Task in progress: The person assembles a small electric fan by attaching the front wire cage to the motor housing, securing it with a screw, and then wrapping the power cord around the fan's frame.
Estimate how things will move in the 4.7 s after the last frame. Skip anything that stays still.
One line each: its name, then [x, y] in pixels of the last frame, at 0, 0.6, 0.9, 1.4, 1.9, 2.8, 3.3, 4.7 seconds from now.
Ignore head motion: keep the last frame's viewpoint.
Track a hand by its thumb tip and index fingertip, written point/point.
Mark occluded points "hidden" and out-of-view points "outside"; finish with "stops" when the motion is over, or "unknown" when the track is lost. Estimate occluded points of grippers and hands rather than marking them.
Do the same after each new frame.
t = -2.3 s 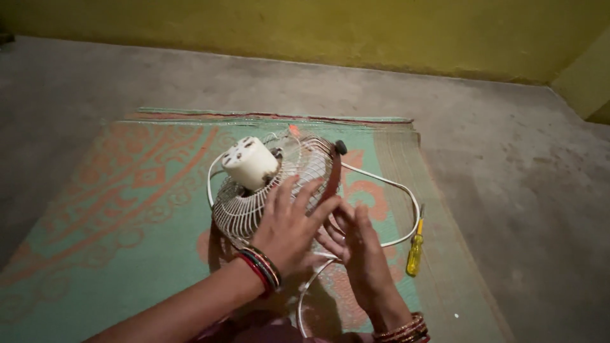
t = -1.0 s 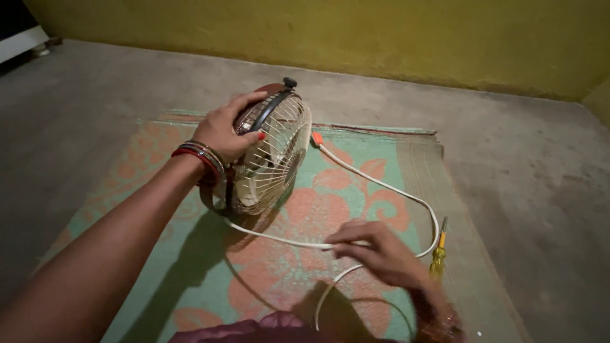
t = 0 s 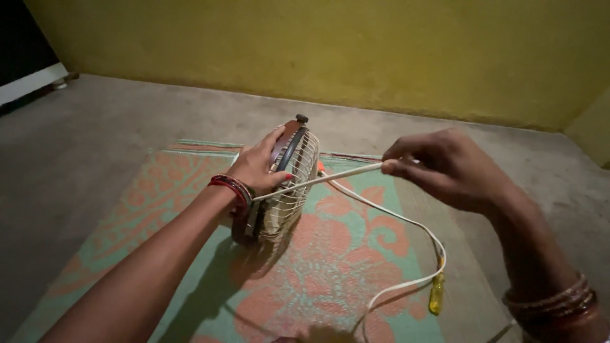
small wire-cage electric fan: [278, 183] [289, 181] [291, 186] [295, 187] [295, 190] [287, 213] [272, 215] [273, 225]
white power cord with orange plug: [391, 286] [389, 288] [397, 294] [429, 269] [426, 258] [398, 173] [343, 135] [270, 203]
left hand: [288, 178]/[281, 124] [304, 177]/[304, 125] [308, 181]/[310, 127] [301, 197]/[313, 145] [291, 216]/[309, 159] [272, 251]/[311, 257] [224, 249]/[253, 259] [239, 174]/[221, 192]
right hand: [382, 172]/[386, 174] [353, 232]/[345, 232] [381, 207]/[369, 203] [388, 140]/[391, 141] [360, 149]/[365, 148] [356, 188]/[355, 183] [280, 177]/[270, 160] [243, 180]/[247, 175]

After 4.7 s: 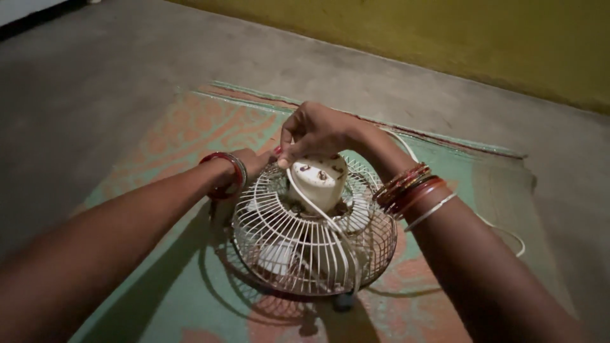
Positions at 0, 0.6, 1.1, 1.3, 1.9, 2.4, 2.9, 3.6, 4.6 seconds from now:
small wire-cage electric fan: [310, 219] [325, 228] [356, 252] [352, 253] [339, 251] [321, 228] [332, 226] [354, 213] [374, 186]
white power cord with orange plug: [319, 210] [313, 198] [392, 153] [391, 145] [367, 147] [379, 153] [384, 163] [372, 248] [437, 273]
left hand: [278, 147]/[252, 163] [318, 132]/[308, 129] [367, 168]/[363, 142] [356, 167]/[354, 141] [343, 161]/[343, 139] [314, 153]/[309, 130] [305, 310]/[326, 235] [335, 273]/[406, 213] [409, 248]/[434, 171]
right hand: [284, 165]/[290, 157] [324, 181]/[346, 161] [405, 154]/[444, 138] [420, 135]/[448, 153] [396, 176]/[390, 200] [371, 230]/[364, 225] [369, 249]/[369, 235] [361, 283]/[369, 279] [429, 284]/[447, 280]

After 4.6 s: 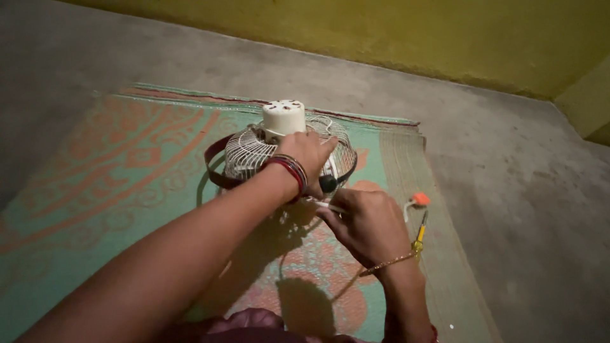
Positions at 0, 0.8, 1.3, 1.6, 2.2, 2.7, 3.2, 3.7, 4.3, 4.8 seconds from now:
small wire-cage electric fan: [286, 154] [289, 171] [287, 176] [284, 180] [285, 188] [284, 184] [284, 179] [267, 184] [268, 189] [257, 183]
white power cord with orange plug: [324, 204] [317, 220] [320, 204] [326, 209] [290, 195] [306, 162] [286, 173] [284, 163] [308, 157] [289, 177]
left hand: [319, 199]/[330, 136] [290, 223]/[334, 195] [320, 128]/[306, 105] [315, 165]/[311, 128] [294, 192]/[304, 151] [321, 183]/[303, 137] [305, 151]/[295, 133] [283, 153]/[288, 132] [315, 157]/[291, 139] [276, 175]/[272, 151]
right hand: [318, 212]/[332, 208] [323, 216]/[338, 207] [328, 201]/[342, 193] [330, 210]/[343, 195] [299, 188]/[300, 181] [318, 157]/[315, 151] [314, 144]/[313, 137] [298, 165]/[302, 164] [306, 175]/[310, 175] [296, 189]/[304, 192]

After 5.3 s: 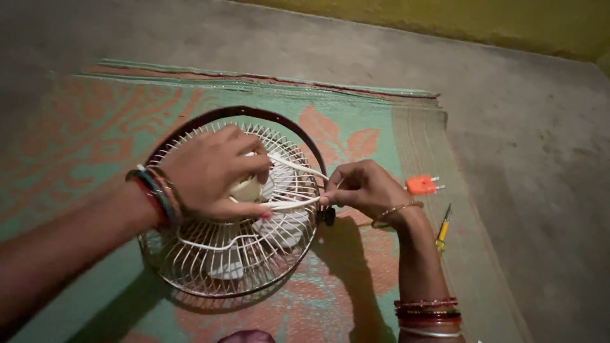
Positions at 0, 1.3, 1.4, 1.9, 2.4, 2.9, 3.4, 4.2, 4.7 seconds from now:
white power cord with orange plug: [300, 202] [303, 189] [315, 198] [318, 200] [320, 198] [319, 199] [316, 197] [314, 202] [314, 202]
left hand: [268, 213]/[256, 179] [302, 192]/[284, 151] [329, 207]/[309, 158] [313, 232]/[315, 181] [312, 231]/[314, 182] [313, 233]/[312, 183] [312, 232]/[311, 179] [308, 237]/[307, 185] [310, 236]/[308, 183]
right hand: [323, 201]/[328, 199] [318, 180]/[321, 180] [322, 171]/[328, 171] [337, 188]/[334, 186] [340, 181]/[341, 173] [338, 180]/[349, 184] [324, 153]/[308, 159] [313, 169]/[310, 147] [309, 162]/[290, 151]

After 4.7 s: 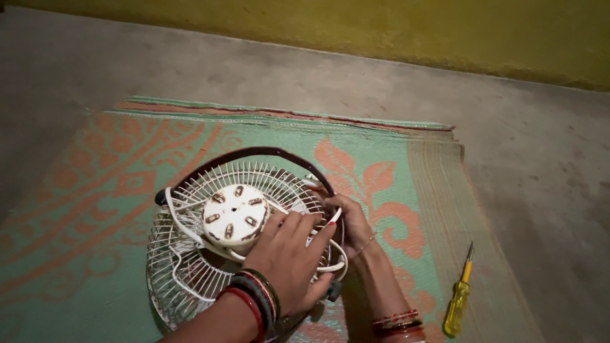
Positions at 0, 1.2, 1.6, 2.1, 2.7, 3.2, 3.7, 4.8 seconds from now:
white power cord with orange plug: [331, 238] [330, 239] [332, 231] [312, 250] [309, 248] [312, 251] [313, 262] [299, 272]
left hand: [328, 278]/[326, 221] [329, 282]/[327, 229] [329, 250]/[317, 221] [318, 178]/[287, 176] [310, 183]/[296, 174] [307, 184]/[288, 159] [323, 174]/[302, 179] [324, 187]/[322, 178]
right hand: [326, 198]/[308, 186] [333, 203]/[305, 177] [334, 209]/[306, 183] [328, 201]/[323, 207] [327, 200]/[306, 188] [328, 201]/[310, 196] [330, 201]/[310, 182] [312, 190]/[316, 188]

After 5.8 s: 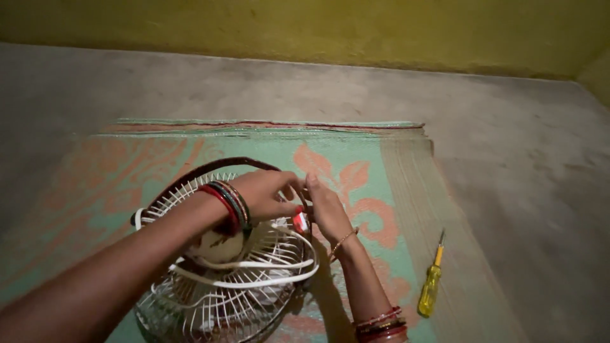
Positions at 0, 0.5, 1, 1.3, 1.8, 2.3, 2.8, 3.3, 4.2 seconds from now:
small wire-cage electric fan: [224, 250] [224, 262] [220, 274] [205, 277] [199, 274] [230, 249] outside stops
white power cord with orange plug: [267, 276] [252, 274] stops
left hand: [296, 212]/[296, 189] [244, 194]/[234, 172] [217, 298]/[178, 195] [214, 326]/[180, 219] [176, 304]/[167, 223] outside outside/[75, 304] outside/[37, 305] outside
right hand: [315, 177]/[297, 183] [328, 192]/[323, 194] [298, 286]/[315, 265] [286, 288]/[312, 253] [293, 251]/[311, 239] [308, 251]/[322, 243] outside/[247, 298] unknown

